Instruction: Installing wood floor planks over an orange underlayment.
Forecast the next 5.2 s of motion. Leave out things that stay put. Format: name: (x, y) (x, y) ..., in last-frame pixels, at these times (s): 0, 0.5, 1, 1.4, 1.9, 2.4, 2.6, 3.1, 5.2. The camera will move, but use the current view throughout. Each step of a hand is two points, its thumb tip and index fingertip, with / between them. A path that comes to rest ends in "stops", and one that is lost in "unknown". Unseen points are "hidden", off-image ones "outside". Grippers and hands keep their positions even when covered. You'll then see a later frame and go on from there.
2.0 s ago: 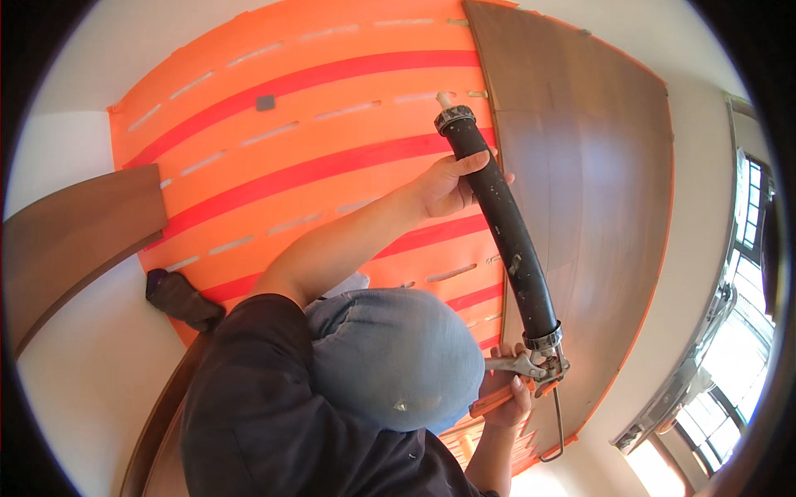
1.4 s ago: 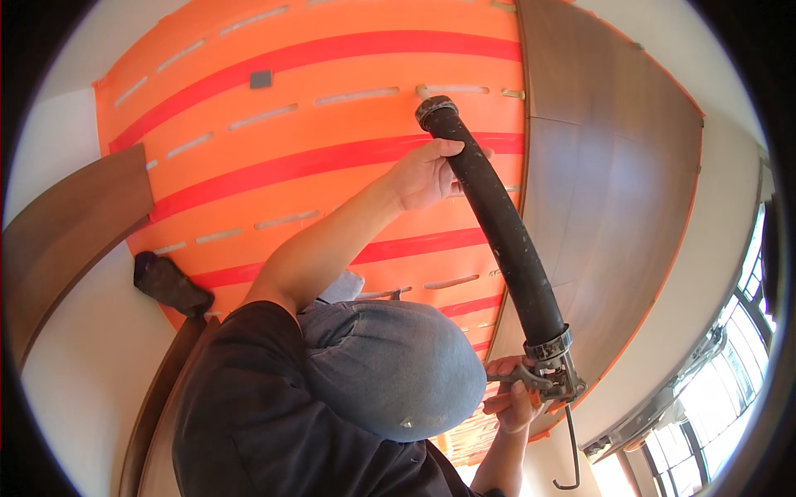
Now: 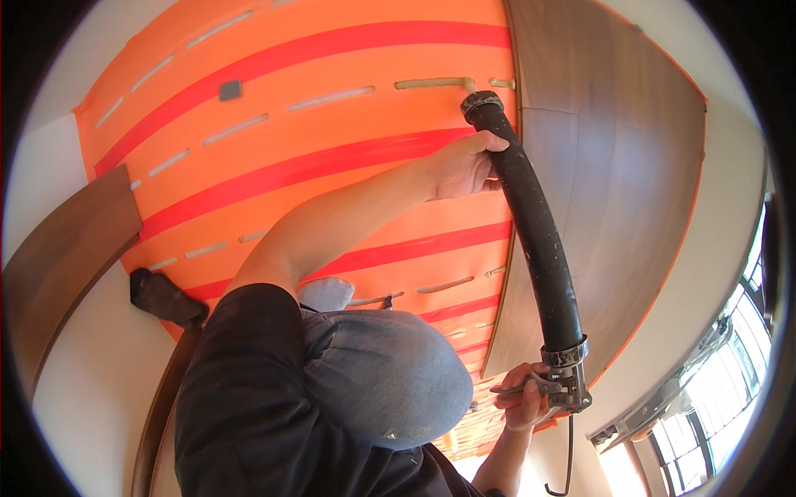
black caulking gun: (539, 242) (542, 241) (506, 242) (504, 246) (505, 267) (530, 328) (517, 381) (521, 470) (417, 435)
left hand: (502, 143)/(519, 151) (498, 128)/(517, 140) (443, 138)/(466, 148) (447, 139)/(469, 144) (436, 122)/(471, 138) (498, 215)/(533, 216) (552, 352)/(582, 324) (564, 472)/(558, 454) (293, 273)/(291, 247)
right hand: (529, 380)/(534, 361) (535, 454)/(535, 376) (520, 407)/(515, 376) (503, 412)/(498, 387) (543, 470)/(514, 386) (544, 462)/(529, 421) (506, 439)/(492, 417) (479, 455)/(497, 459) (510, 359)/(523, 357)

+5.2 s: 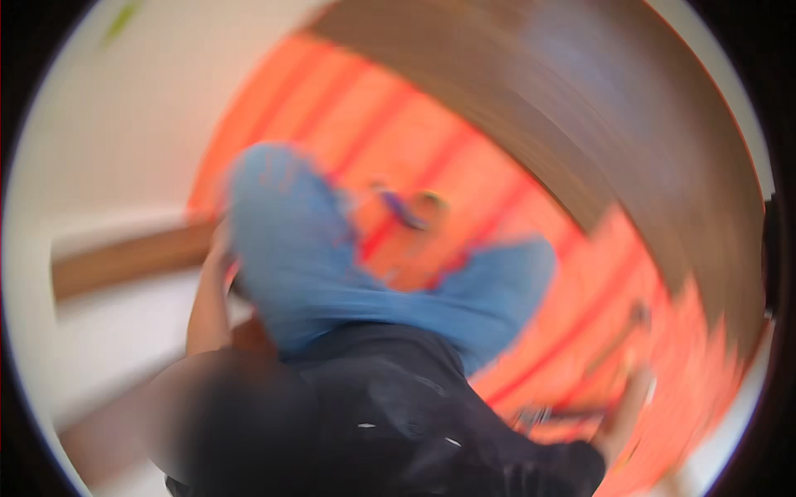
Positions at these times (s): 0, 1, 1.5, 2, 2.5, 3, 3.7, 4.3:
yellow glue squeeze bottle: hidden (637, 342) (669, 269) (606, 216) (548, 164) (545, 166) (582, 184) (591, 216)
short brown wood plank: (137, 255) (122, 271) (112, 226) (134, 236) (123, 247) (130, 256) stops
brown wood floor plank: hidden (95, 306) (95, 306) (95, 306) (94, 317) (95, 324) (74, 369) (66, 313)
left hand: (267, 200)/(271, 195) (122, 267)/(130, 277) (96, 237)/(100, 240) (122, 240)/(124, 246) (128, 267)/(125, 278) (113, 293)/(113, 309) (100, 343)/(106, 346) (87, 246)/(95, 238)
right hand: (612, 226)/(623, 209) (639, 320)/(658, 301) (668, 289)/(665, 257) (638, 222)/(607, 187) (602, 197)/(558, 167) (585, 192)/(555, 161) (605, 212)/(590, 180) (630, 229)/(591, 175)

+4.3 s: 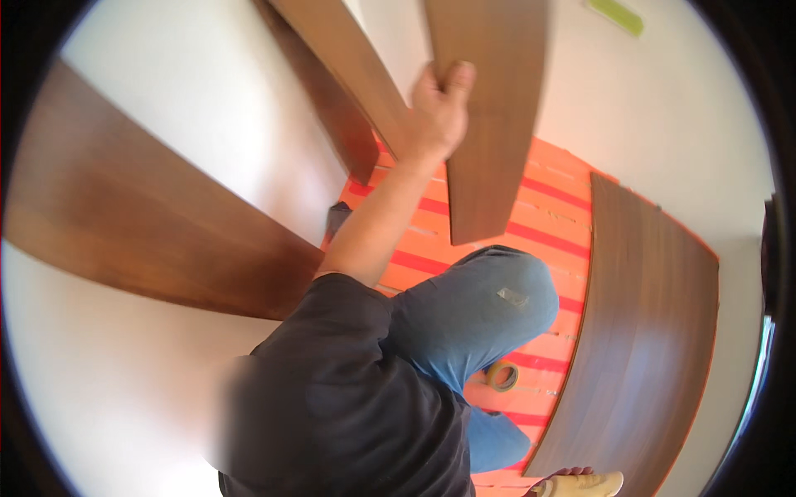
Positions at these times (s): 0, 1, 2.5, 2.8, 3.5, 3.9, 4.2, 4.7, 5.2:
yellow glue squeeze bottle: (582, 486) (597, 466) (750, 204) (749, 220) (648, 435) outside outside outside outside
brown wood floor plank: (489, 87) (587, 177) (622, 266) (625, 269) (649, 280) (623, 345) (605, 364) (617, 311) (575, 254)
left hand: (468, 65)/(458, 67) (454, 53)/(469, 50) (600, 259)/(615, 295) (597, 256)/(615, 296) (619, 217)/(630, 246) (615, 218)/(618, 230) (618, 219)/(622, 234) (582, 190)/(591, 206) (552, 210)/(554, 226)
right hand: outside/(597, 473) (605, 484)/(615, 456) (743, 187)/(747, 178) (745, 209)/(752, 194) (643, 428)/(670, 419) (565, 492)/(588, 488) outside outside (529, 459)/(531, 463)

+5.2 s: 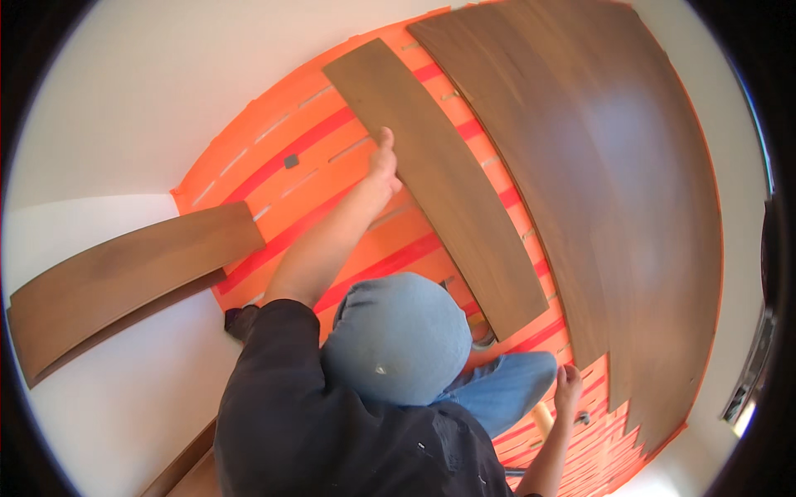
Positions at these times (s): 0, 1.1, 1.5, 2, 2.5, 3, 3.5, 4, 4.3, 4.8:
brown wood floor plank: (442, 180) (460, 151) (459, 149) (462, 152) (457, 151) (436, 153) (432, 165) (441, 159) (450, 152) (451, 155)
left hand: (383, 128)/(404, 135) (413, 104)/(418, 116) (412, 104)/(417, 116) (416, 108)/(420, 125) (413, 106)/(415, 122) (411, 98)/(398, 126) (405, 102)/(385, 130) (409, 106)/(388, 133) (396, 141)/(370, 158) (408, 141)/(385, 147)
right hand: (556, 369)/(562, 365) (527, 282)/(524, 281) (526, 280)/(523, 278) (523, 278)/(520, 282) (522, 278)/(520, 282) (520, 270)/(516, 279) (514, 269)/(513, 281) (452, 218)/(460, 192) (456, 219)/(465, 193) unknown

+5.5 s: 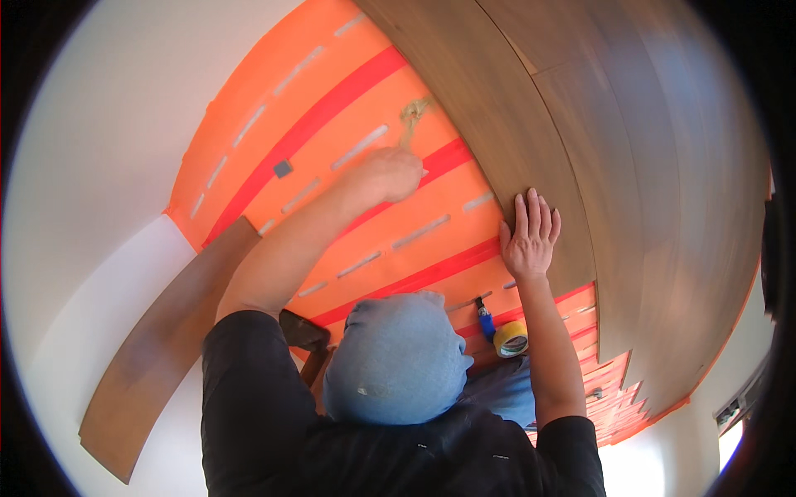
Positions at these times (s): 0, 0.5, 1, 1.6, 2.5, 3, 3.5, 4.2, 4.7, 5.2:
claw hammer with pale green handle: (590, 395) (590, 395) (590, 395) (604, 423) (461, 210) (452, 216) (461, 198) (459, 198) (447, 203) (453, 212)
left hand: (423, 175)/(401, 180) (421, 185)/(420, 183) (368, 222)/(367, 200) (458, 154)/(454, 122) (481, 122)/(486, 92) (480, 126)/(488, 95) (483, 123)/(491, 95) (490, 115)/(500, 89) unknown
right hand: (505, 222)/(521, 195) (514, 213)/(525, 191) (590, 408)/(596, 405) (588, 422)/(585, 428) (469, 237)/(482, 219) (462, 244)/(473, 221) (465, 232)/(479, 206) (461, 230)/(477, 205) (454, 226)/(471, 200) (459, 242)/(475, 219)

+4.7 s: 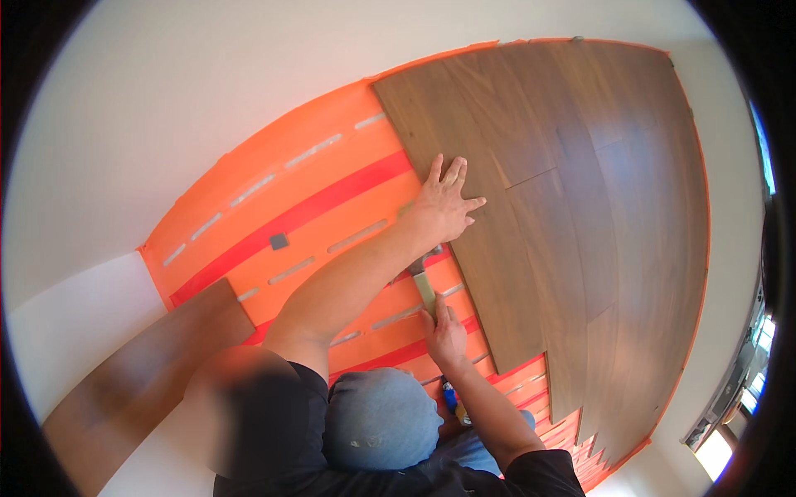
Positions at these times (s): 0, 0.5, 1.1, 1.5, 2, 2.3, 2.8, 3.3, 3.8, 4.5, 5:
brown wood floor plank: (469, 214) (458, 215) (446, 216) (481, 211) stops
claw hammer with pale green handle: (425, 291) (428, 299) (440, 336) (437, 332) (449, 320) (449, 321) (449, 323) (446, 319) (445, 316) (448, 334) (448, 334)
right hand: (428, 311)/(443, 289) (431, 325)/(445, 305) (445, 360)/(456, 342) (445, 352)/(456, 332) (446, 340)/(461, 320) (444, 338)/(460, 320) (445, 339)/(460, 321) (442, 338)/(457, 319) (440, 333)/(456, 315) (514, 418)/(528, 409) (522, 428)/(530, 421)

